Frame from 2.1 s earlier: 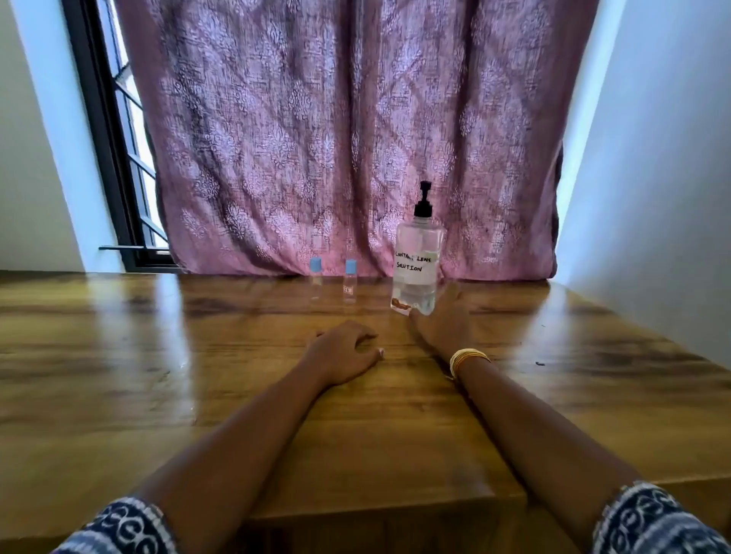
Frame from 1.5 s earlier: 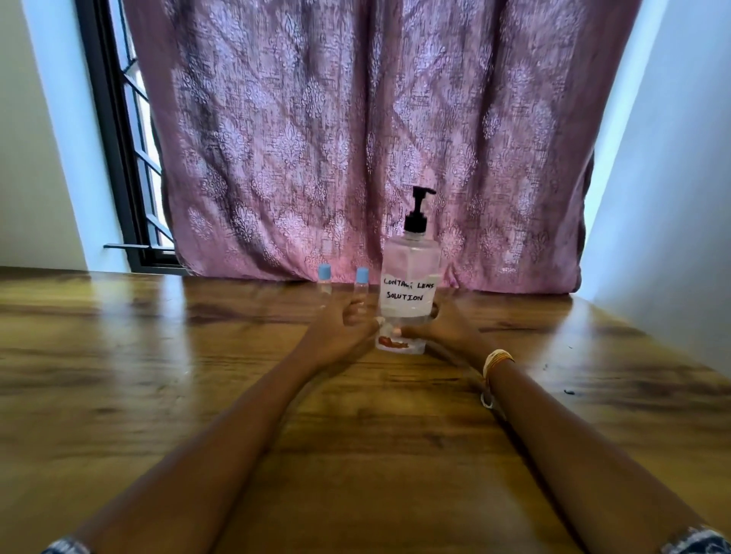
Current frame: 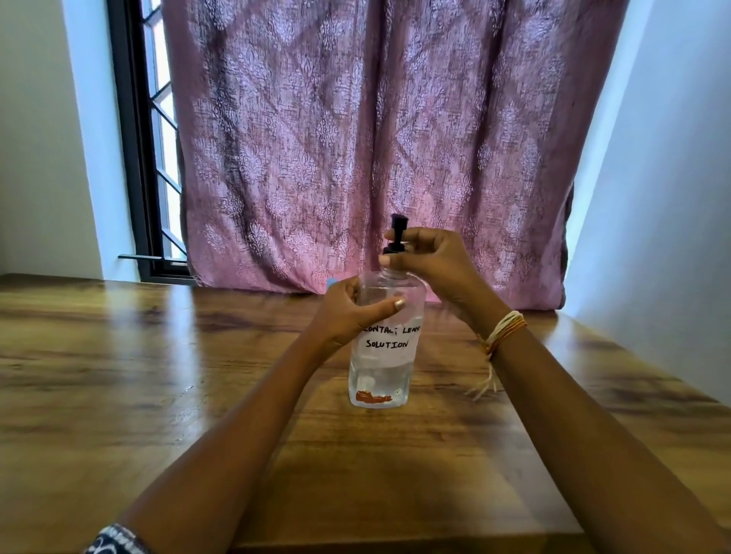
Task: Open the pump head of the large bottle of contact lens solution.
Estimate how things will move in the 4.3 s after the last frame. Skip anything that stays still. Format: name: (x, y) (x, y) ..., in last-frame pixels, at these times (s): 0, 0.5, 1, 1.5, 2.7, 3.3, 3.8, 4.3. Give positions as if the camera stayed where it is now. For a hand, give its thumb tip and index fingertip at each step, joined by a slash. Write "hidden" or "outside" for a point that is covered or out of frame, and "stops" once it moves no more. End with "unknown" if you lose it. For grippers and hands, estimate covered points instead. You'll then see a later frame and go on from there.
black pump head with tube: (396, 240) (402, 238) (402, 236) (399, 245) (402, 240) (406, 225) (480, 130) (564, 149)
left hand: (400, 303)/(396, 290) (403, 302)/(400, 286) (403, 303)/(400, 286) (405, 303)/(402, 285) (404, 304)/(397, 288) (406, 264)/(400, 260) (423, 278)/(393, 239) (421, 286)/(392, 257)
right hand: (384, 262)/(386, 244) (382, 258)/(387, 237) (383, 257)/(392, 234) (392, 261)/(392, 237) (384, 263)/(392, 239) (395, 245)/(402, 225) (471, 135)/(474, 134) (554, 150)/(570, 129)

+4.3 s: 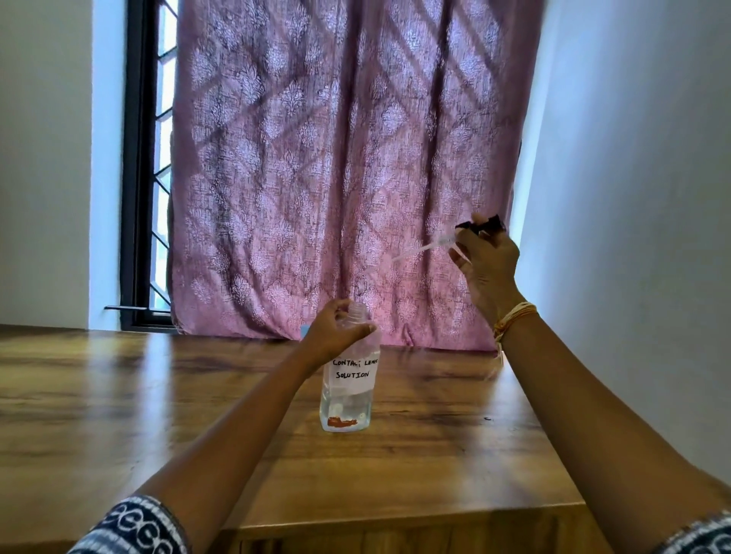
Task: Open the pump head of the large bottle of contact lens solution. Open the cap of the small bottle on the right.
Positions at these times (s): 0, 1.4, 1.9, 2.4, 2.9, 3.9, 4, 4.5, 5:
large clear contact lens solution bottle: (351, 372) (410, 370) (468, 371) stops
black pump head with tube: (468, 230) (499, 408) (510, 419) (508, 423) (495, 424) stops
small clear bottle: hidden (338, 351) (338, 351) (338, 351) (338, 351) (332, 348) (332, 352) (346, 380) (348, 384)
small light blue cap: hidden (339, 335) (339, 335) (339, 335) (339, 335) (334, 333) (334, 336) (348, 363) (350, 363)
left hand: (373, 326)/(353, 305) (416, 423)/(397, 391) (477, 420)/(448, 387) (475, 425)/(448, 393) (375, 403)/(381, 382) (319, 374)/(321, 362) (321, 370)/(320, 358) (351, 385)/(347, 375) (351, 393)/(350, 386)
right hand: (456, 232)/(466, 219) (492, 420)/(503, 415) (502, 426)/(521, 419) (543, 430)/(538, 417) (417, 420)/(409, 422) (325, 356)/(332, 351) (327, 357)/(331, 354) (344, 397)/(341, 391) (340, 367)/(350, 372)

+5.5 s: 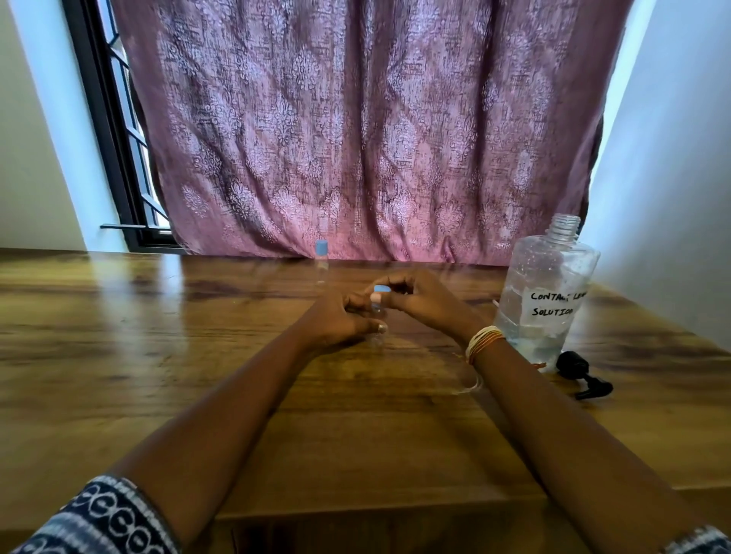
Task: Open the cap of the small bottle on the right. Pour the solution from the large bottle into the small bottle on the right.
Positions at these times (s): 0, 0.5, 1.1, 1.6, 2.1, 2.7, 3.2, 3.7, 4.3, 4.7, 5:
large clear contact lens solution bottle: (545, 298) (545, 298) (545, 298) (545, 298) (545, 298) (545, 298) (545, 298) (510, 302) (458, 273) (452, 275) (450, 285)
small light blue cap: (380, 294) (376, 295) (378, 293) (382, 280) (410, 312) stops
left hand: (383, 327)/(382, 319) (381, 329)/(374, 319) (380, 331)/(380, 319) (382, 330)/(376, 317) (379, 337)/(372, 319) (390, 334)/(382, 314) (392, 335)/(375, 306) (391, 330)/(379, 311) (382, 314)/(384, 303) (380, 317)/(384, 305) (386, 315)/(391, 306)
right hand: (374, 298)/(367, 289) (376, 300)/(372, 270) (368, 309)/(369, 271) (378, 293)/(384, 273) (404, 318)/(411, 315) (417, 309)/(433, 296) (544, 264)/(596, 229) (496, 267)/(518, 248) (429, 260)/(467, 226) (420, 280)/(449, 236) (413, 302)/(423, 256)

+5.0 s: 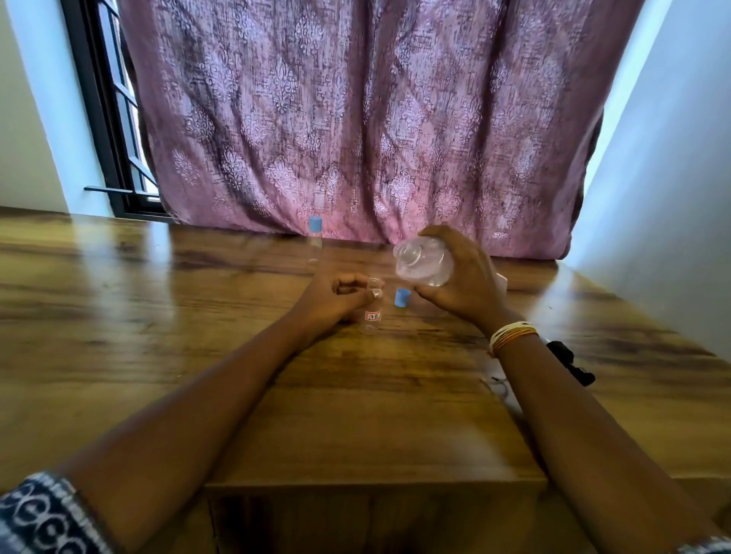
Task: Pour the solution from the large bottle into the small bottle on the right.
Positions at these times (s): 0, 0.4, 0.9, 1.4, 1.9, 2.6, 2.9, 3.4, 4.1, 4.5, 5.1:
right hand: (406, 284)/(419, 238) (403, 291)/(408, 248) stops

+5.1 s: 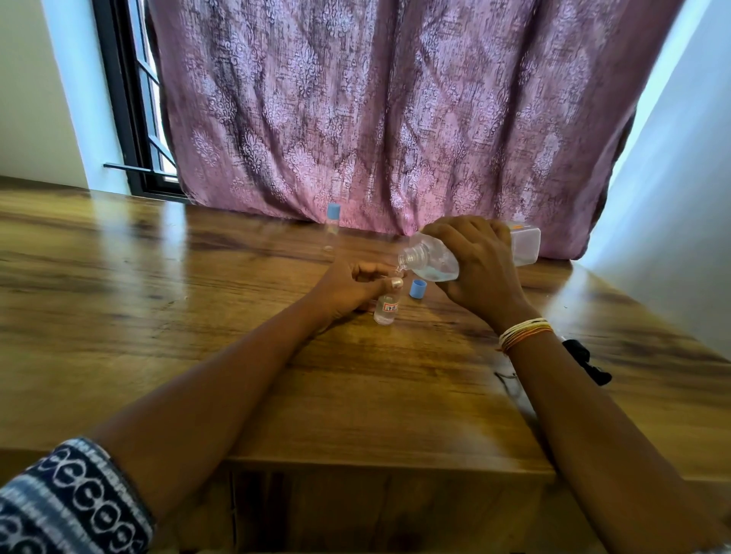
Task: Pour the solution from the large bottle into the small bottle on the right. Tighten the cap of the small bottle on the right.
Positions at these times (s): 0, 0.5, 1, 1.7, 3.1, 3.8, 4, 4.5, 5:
large clear contact lens solution bottle: (469, 254) (469, 253) (468, 253) (467, 253) (484, 257) (503, 253) stops
small light blue cap: (418, 289) (418, 289) (418, 289) (418, 289) (418, 289) (418, 289) (418, 289) (415, 267) (391, 261)
right hand: (425, 266)/(426, 234) (425, 267)/(427, 234) (425, 266)/(426, 235) (424, 265)/(425, 234) (469, 230)/(504, 205) (496, 243)/(515, 232) (429, 287)/(416, 262) (414, 262)/(402, 254) (391, 265)/(400, 255)

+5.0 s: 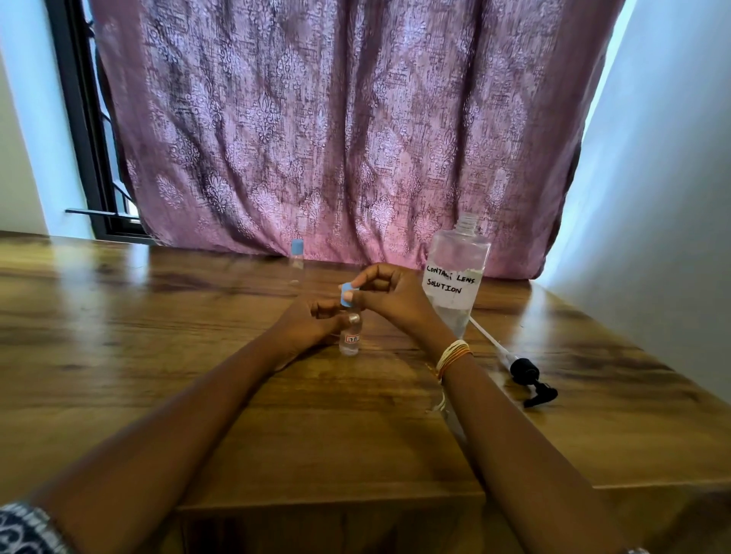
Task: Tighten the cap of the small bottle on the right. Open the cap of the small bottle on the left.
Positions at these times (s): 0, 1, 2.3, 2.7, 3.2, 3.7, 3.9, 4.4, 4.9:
small clear bottle: (351, 332) (350, 332) (349, 333) (345, 326) (350, 307) (356, 290) stops
small light blue cap: (346, 295) (355, 300) (353, 304) (348, 297) (354, 281) (358, 267) stops
small clear bottle with blue cap: (297, 260) (297, 260) (297, 260) (297, 260) (297, 260) (297, 260) (297, 260) (290, 259) (328, 306)
left hand: (357, 319)/(363, 309) (354, 326)/(361, 317) (354, 326)/(359, 317) (347, 328)/(352, 310) (312, 318)/(324, 296) (293, 309)/(307, 301) (273, 303)/(287, 295) (262, 299)/(272, 285) (316, 305)/(326, 302)
right hand: (347, 297)/(355, 288) (346, 304)/(351, 291) (358, 309)/(351, 290) (346, 322)/(346, 288) (345, 318)/(352, 300) (344, 312)/(362, 297) (319, 320)/(321, 308) (280, 273)/(295, 267) (309, 329)/(319, 317)

